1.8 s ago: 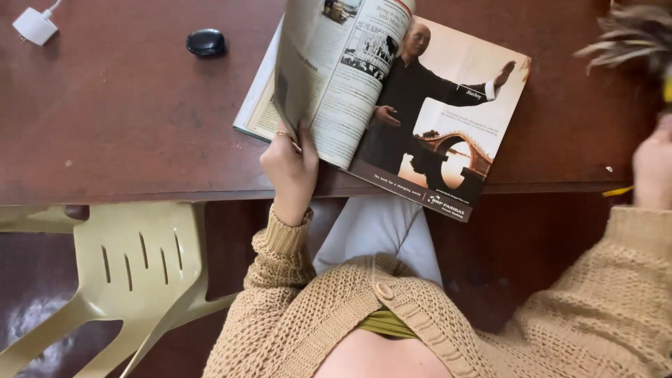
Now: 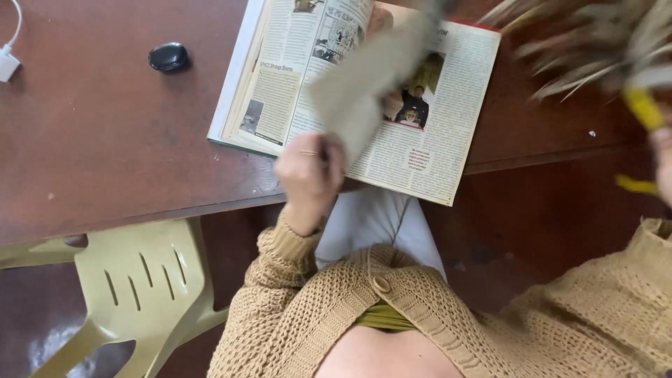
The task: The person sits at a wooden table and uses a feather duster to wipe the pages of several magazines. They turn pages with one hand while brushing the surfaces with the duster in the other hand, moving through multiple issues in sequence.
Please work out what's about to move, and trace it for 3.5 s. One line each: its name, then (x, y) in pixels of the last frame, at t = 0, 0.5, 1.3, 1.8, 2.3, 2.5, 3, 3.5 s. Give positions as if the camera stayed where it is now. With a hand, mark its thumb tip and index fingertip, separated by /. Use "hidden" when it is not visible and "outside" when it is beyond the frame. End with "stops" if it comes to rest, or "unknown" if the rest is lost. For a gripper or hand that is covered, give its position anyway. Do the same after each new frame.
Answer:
bound volume of magazines: (355, 89) (342, 88) (335, 99) (338, 92) (335, 87) (334, 89) (341, 85) (342, 83)
feather duster with yellow handle: (593, 50) (444, 158) (357, 26) (400, 177) (495, 49) (502, 58) (627, 25) (448, 175)
left hand: (325, 138)/(327, 146) (254, 147)/(259, 162) (257, 147)/(261, 162) (252, 149)/(252, 155) (247, 148)/(237, 144) (278, 146)/(268, 145) (398, 186)/(391, 168) (247, 139)/(253, 153)
right hand: (660, 130)/(660, 114) (568, 172)/(548, 161) (479, 45)/(461, 34) (531, 158)/(510, 147) (593, 123)/(590, 114) (588, 145)/(585, 136) (669, 126)/(668, 102) (576, 187)/(561, 176)

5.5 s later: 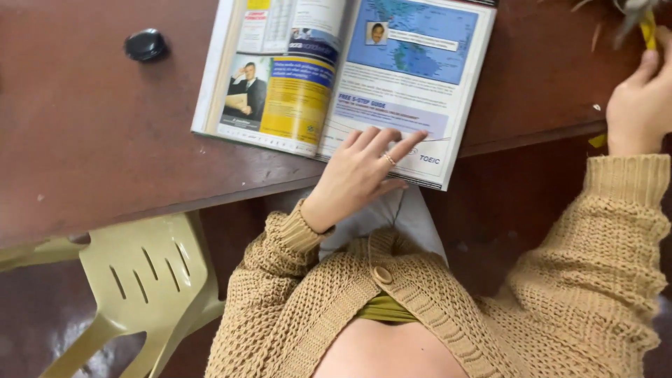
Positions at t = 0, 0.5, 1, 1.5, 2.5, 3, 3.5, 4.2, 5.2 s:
bound volume of magazines: (341, 71) (356, 67) (334, 65) (315, 77) (326, 62) (337, 55) (333, 59) (325, 68) (323, 66)
feather duster with yellow handle: (635, 13) (594, 6) outside (459, 37) (513, 17) outside outside (467, 42) (432, 132)
left hand: (404, 188)/(422, 132) (336, 128)/(340, 118) (235, 131)/(200, 111) (230, 139)/(189, 125) (328, 149)/(332, 131) (389, 137)/(381, 130) (230, 121)/(228, 127) (232, 129)/(237, 138) (294, 131)/(286, 124)

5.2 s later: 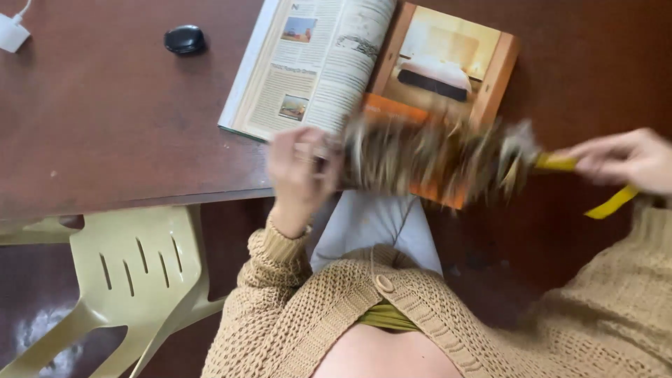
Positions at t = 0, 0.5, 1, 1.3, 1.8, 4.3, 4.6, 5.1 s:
feather duster with yellow handle: (446, 158) (534, 103) (639, 38) (448, 117) (508, 44) (634, 13) (456, 107) (527, 34)
left hand: (333, 143)/(327, 136) (430, 175)/(424, 155) (279, 123)/(280, 132) (266, 133)/(267, 146) (266, 137)/(270, 142) (279, 131)/(279, 149) (277, 135)/(276, 150) (276, 136)/(276, 152)

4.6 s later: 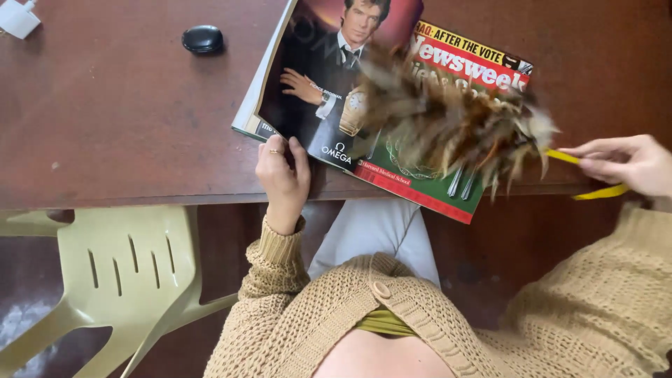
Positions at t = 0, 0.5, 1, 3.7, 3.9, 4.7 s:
feather duster with yellow handle: (462, 124) (535, 59) (390, 122) hidden (646, 76) (526, 67)
left hand: (290, 141)/(288, 156) (290, 141)/(288, 158) (291, 142)/(291, 156) (308, 116)/(303, 143) (304, 121)/(301, 140) (299, 133)/(297, 156)
right hand: (582, 160)/(570, 148) (608, 145)/(601, 135) (537, 129)/(522, 116) unknown

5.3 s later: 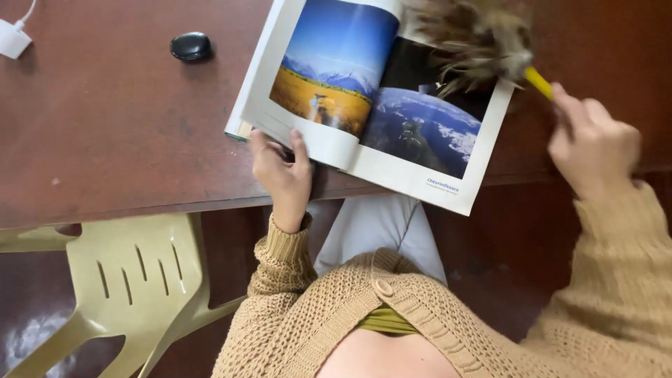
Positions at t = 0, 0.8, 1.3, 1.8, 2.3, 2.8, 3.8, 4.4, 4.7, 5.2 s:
feather duster with yellow handle: (481, 42) (606, 62) (526, 65) (367, 120) (518, 49) (636, 80) (460, 148) (379, 129) (416, 160) (593, 43)
left hand: (292, 132)/(281, 151) (412, 158)/(410, 156) (286, 139)/(287, 149) (294, 144)/(285, 155) (294, 137)/(290, 159) (430, 202)/(430, 165) (277, 141)/(277, 155) (277, 149)/(276, 140) (277, 143)/(276, 153) (399, 178)/(398, 151)
right hand: (570, 114)/(555, 86) (645, 155)/(645, 155) (616, 170)/(603, 143) (534, 139)/(490, 127) (587, 150)/(581, 137) (665, 173)/outside (587, 173)/(579, 161) (524, 142)/(503, 134) (565, 175)/(553, 166) (645, 128)/(640, 139)

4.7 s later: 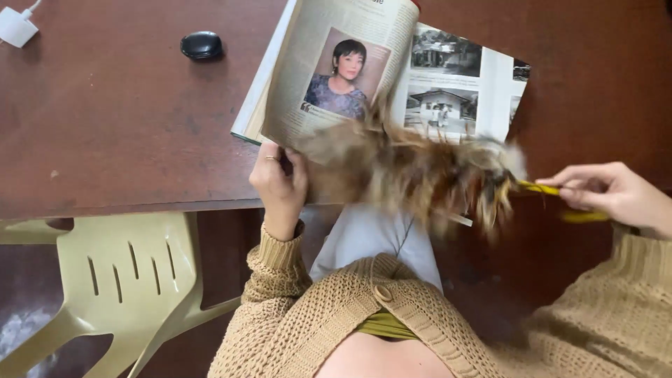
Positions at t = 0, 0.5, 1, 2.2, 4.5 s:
feather duster with yellow handle: (420, 170) (595, 63) hidden (577, 43) (648, 60)
left hand: (286, 149)/(285, 160) (408, 189)/(408, 162) (439, 178)/(445, 168) (298, 138)/(299, 161) (400, 147)/(399, 153)
right hand: (569, 191)/(557, 182) (645, 147)/(639, 157) unknown

